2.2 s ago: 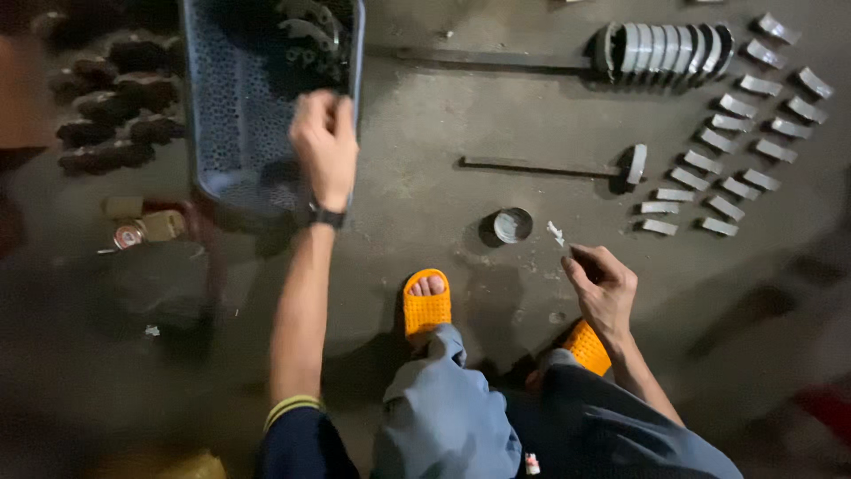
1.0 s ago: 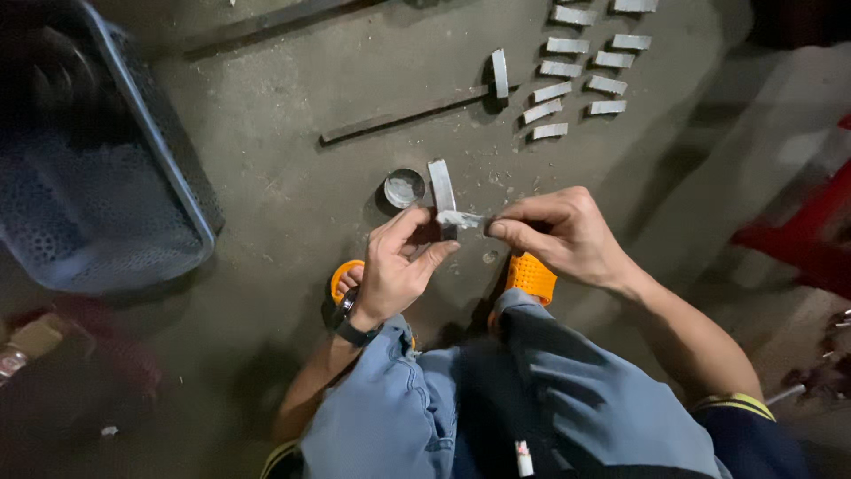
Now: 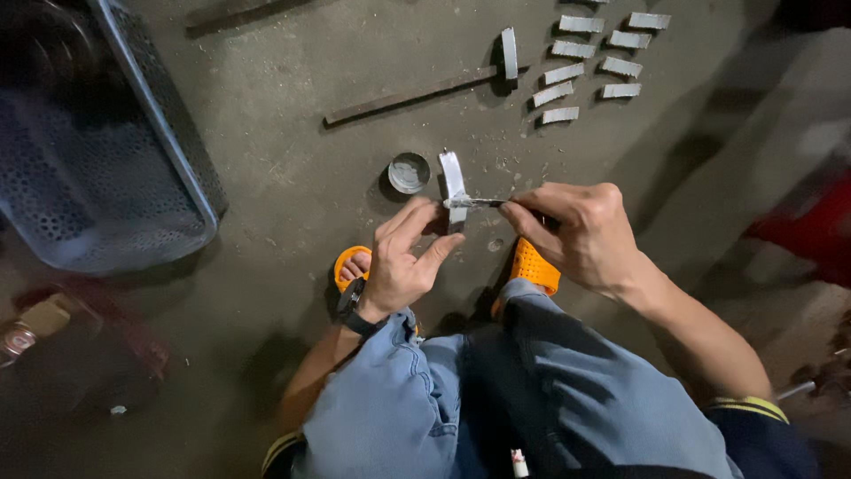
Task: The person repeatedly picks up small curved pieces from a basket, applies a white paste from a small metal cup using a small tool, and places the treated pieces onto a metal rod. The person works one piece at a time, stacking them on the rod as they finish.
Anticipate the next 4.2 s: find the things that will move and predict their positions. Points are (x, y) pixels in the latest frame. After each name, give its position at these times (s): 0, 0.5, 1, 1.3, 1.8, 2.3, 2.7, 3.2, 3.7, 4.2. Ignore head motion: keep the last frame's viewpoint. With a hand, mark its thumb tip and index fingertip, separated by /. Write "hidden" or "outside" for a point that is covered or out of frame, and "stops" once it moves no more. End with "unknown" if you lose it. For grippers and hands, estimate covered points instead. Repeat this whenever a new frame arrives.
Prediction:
small metal spatula: (487, 202) (503, 198) (535, 199) (534, 120) (579, 170) (518, 172) (472, 182) (521, 169) (497, 220) (509, 223)
curved metal piece: (453, 188) (478, 211) (464, 202) (469, 178) (496, 63) (504, 57) stops
curved metal piece: hidden hidden hidden hidden hidden hidden (57, 21) (281, 181) (487, 193) (478, 191)
left hand: (460, 231)/(450, 223) (468, 246)/(469, 233) (471, 249)/(472, 236) (476, 223)/(475, 207) (498, 100)/(486, 81) (357, 125)/(355, 126) (91, 5)/(73, 36) (314, 215)/(300, 183) (492, 242)/(474, 233) (483, 237)/(466, 228)
right hand: (508, 206)/(507, 208) (528, 207)/(527, 216) (552, 208)/(545, 198) (548, 142)/(543, 128) (585, 189)/(581, 182) (527, 191)/(522, 186) (481, 197)/(482, 191) (528, 177)/(533, 162) (514, 224)/(515, 236) (532, 230)/(531, 231)

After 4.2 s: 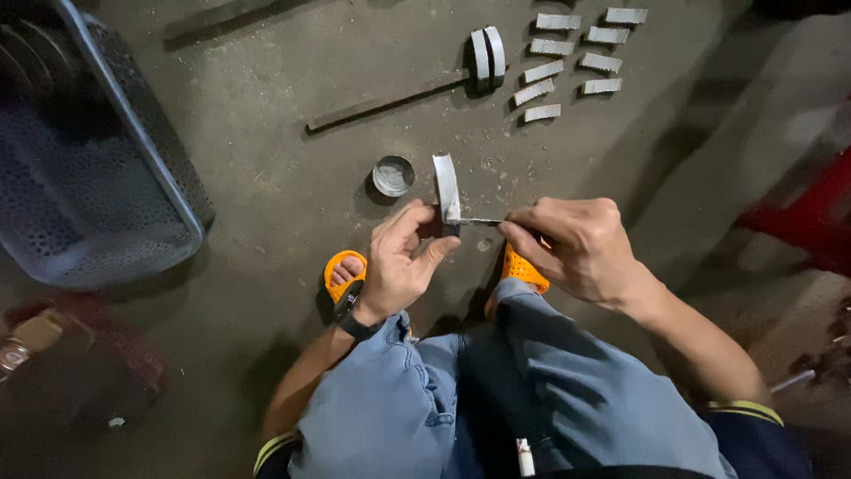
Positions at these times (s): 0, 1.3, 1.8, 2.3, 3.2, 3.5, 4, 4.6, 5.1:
small metal spatula: (484, 221) (521, 187) (547, 143) (526, 191) (450, 190) (467, 178) (473, 203) (462, 206) (462, 211)
curved metal piece: (447, 190) (471, 216) (443, 126) (471, 57) stops
curved metal piece: hidden hidden hidden hidden (56, 35) (56, 81) (419, 195) (419, 196) (431, 197)
left hand: (460, 236)/(442, 227) (465, 258)/(460, 243) (443, 162)/(442, 159) (466, 95)/(466, 83) (93, 95)/(69, 73) (113, 124)/(95, 123) (437, 239)/(426, 218) (441, 237)/(425, 225) (441, 239)/(429, 225)
right hand: (507, 227)/(507, 228) (537, 195)/(529, 204) (553, 162)/(550, 159) (533, 205)/(529, 198) (460, 208)/(460, 199) (479, 187)/(476, 175) (487, 210)/(491, 226) (484, 211)/(488, 218) (480, 216)/(484, 217)

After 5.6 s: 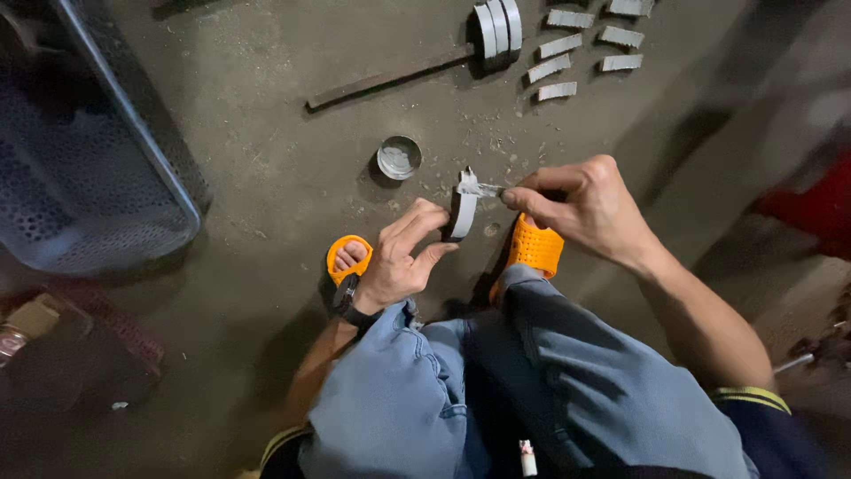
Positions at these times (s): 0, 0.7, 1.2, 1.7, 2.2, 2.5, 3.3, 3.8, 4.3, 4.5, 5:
small metal spatula: (492, 190) (552, 161) (530, 186) (447, 183) (446, 186) (475, 167) (477, 209) (486, 209) (488, 199) (482, 206) (478, 207)
curved metal piece: (464, 206) (440, 99) (473, 38) stops
curved metal piece: outside outside outside outside (15, 14) (42, 81) (454, 185) (444, 183) (450, 188) (454, 188) (448, 184)
left hand: (458, 240)/(456, 223) (448, 135)/(446, 130) (467, 78)/(467, 60) (79, 86)/(72, 84) (59, 70)/(40, 48) (114, 122)/(102, 111) (475, 231)/(452, 218) (462, 225)/(441, 215) (466, 231)/(450, 220) (469, 230)/(451, 223) (467, 226)/(445, 217)
right hand: (509, 198)/(513, 207) (547, 175)/(541, 192) (537, 197)/(529, 201) (451, 194)/(457, 184) (454, 199)/(457, 193) (482, 182)/(487, 163) (488, 212)/(492, 225) (510, 214)/(510, 215) (506, 203)/(509, 209) (501, 211)/(503, 218) (501, 210)/(504, 213)

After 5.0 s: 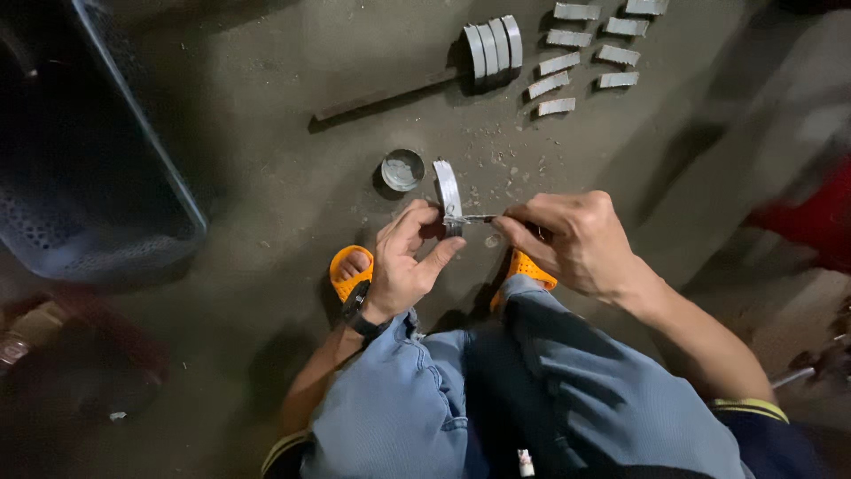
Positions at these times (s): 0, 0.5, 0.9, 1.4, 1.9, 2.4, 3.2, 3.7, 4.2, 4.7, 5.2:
small metal spatula: (477, 218) (490, 209) (505, 204) (557, 170) (530, 216) (456, 193) (444, 180) (432, 192) (434, 223) (440, 218) (449, 221)
small metal cup of paste: (402, 170) (402, 170) (402, 170) (402, 170) (402, 170) (402, 170) (390, 196) (405, 206) (410, 212) (415, 193) (421, 187)
curved metal piece: (448, 196) (468, 212) (484, 227) (462, 182) (463, 60) stops
left hand: (466, 237)/(444, 228) (463, 248)/(461, 233) (472, 258)/(467, 243) (463, 216)/(455, 211) (469, 93)/(456, 83) (401, 208)/(350, 146) (348, 178)/(388, 164) (366, 195)/(409, 172) (373, 199)/(422, 183) (374, 173)/(420, 162) (384, 176)/(412, 165)
right hand: (499, 222)/(503, 225) (511, 213)/(514, 223) (521, 211)/(529, 228) (552, 183)/(550, 200) (541, 229)/(536, 238) (467, 203)/(470, 181) (477, 183)/(471, 185) (463, 204)/(462, 201) (440, 230)/(453, 244) (452, 222)/(452, 211) (462, 220)/(467, 213)

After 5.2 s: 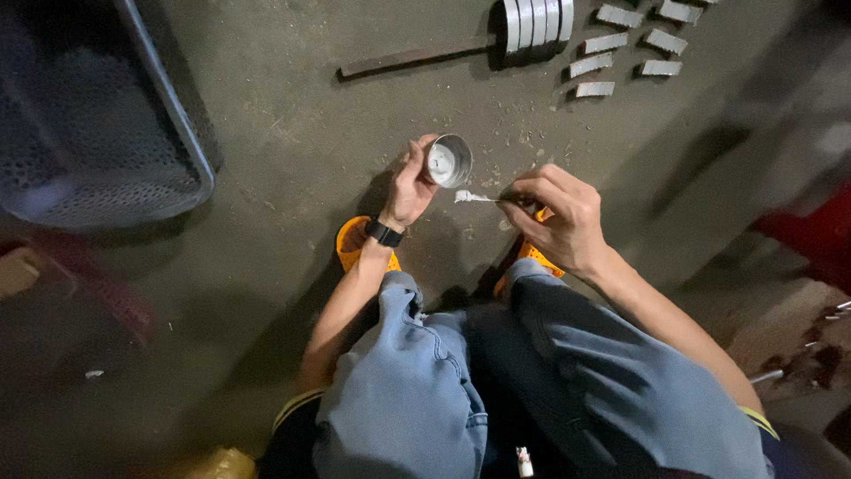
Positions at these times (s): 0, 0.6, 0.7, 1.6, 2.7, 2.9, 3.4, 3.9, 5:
small metal spatula: (487, 198) (460, 186) (456, 184) (511, 156) (521, 195) (524, 190) (523, 185) (514, 199) (511, 200)
small metal cup of paste: (447, 161) (415, 172) stops
curved metal piece: hidden hidden hidden (305, 170) (491, 173) (486, 174) (482, 178) (484, 181) (486, 187)
left hand: (409, 145)/(437, 137) (337, 161)/(297, 132) (292, 142)/(261, 126) (320, 194)/(315, 170) (501, 224)/(479, 212) (499, 224)/(478, 212) (497, 224)/(475, 213) (493, 229)/(472, 215) (492, 230)/(470, 219)
right hand: (501, 199)/(508, 192) (477, 192)/(483, 193) (474, 190)/(477, 190) (542, 156)/(536, 154) (538, 200)/(538, 201) (541, 192)/(541, 184) (546, 192)/(549, 177) (533, 207)/(538, 206) (533, 205)/(537, 207)

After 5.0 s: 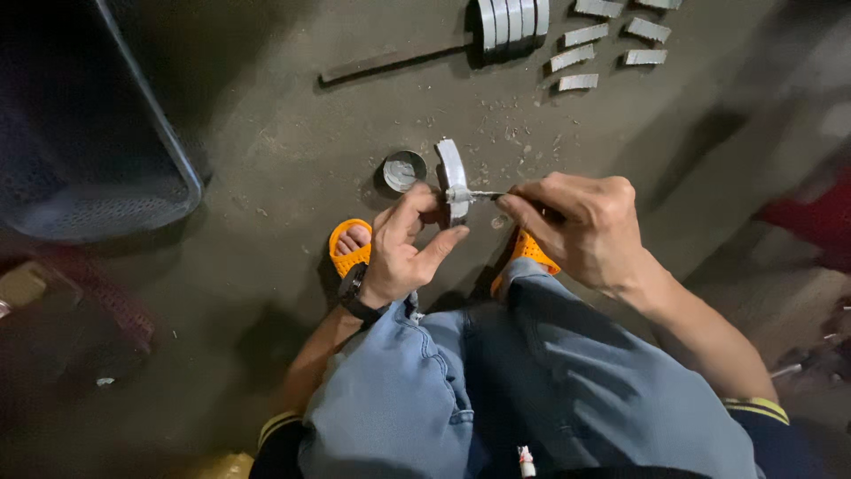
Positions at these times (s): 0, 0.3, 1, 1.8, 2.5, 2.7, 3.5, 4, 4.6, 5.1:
small metal spatula: (484, 194) (497, 187) (633, 111) (538, 150) (468, 150) (476, 149) (480, 186) (482, 193) (491, 177) (530, 154)
curved metal piece: (453, 181) (470, 194) (474, 188) (472, 21) stops
curved metal piece: hidden hidden hidden hidden (56, 19) (138, 132) (451, 164) (449, 166) (465, 185) (471, 199)
left hand: (467, 225)/(445, 214) (470, 234)/(456, 219) (470, 230)/(459, 212) (455, 87)/(451, 80) (100, 51)/(84, 42) (191, 175)/(182, 156) (470, 214)/(446, 204) (462, 211)/(444, 203) (463, 224)/(453, 210) (472, 237)/(463, 220)
right hand: (506, 198)/(510, 200) (515, 189)/(522, 194) (599, 137)/(599, 148) (540, 168)/(536, 171) (479, 159)/(487, 156) (485, 155)/(488, 152) (494, 189)/(497, 197) (501, 196)/(508, 198) (514, 181)/(519, 195) (531, 169)/(533, 180)

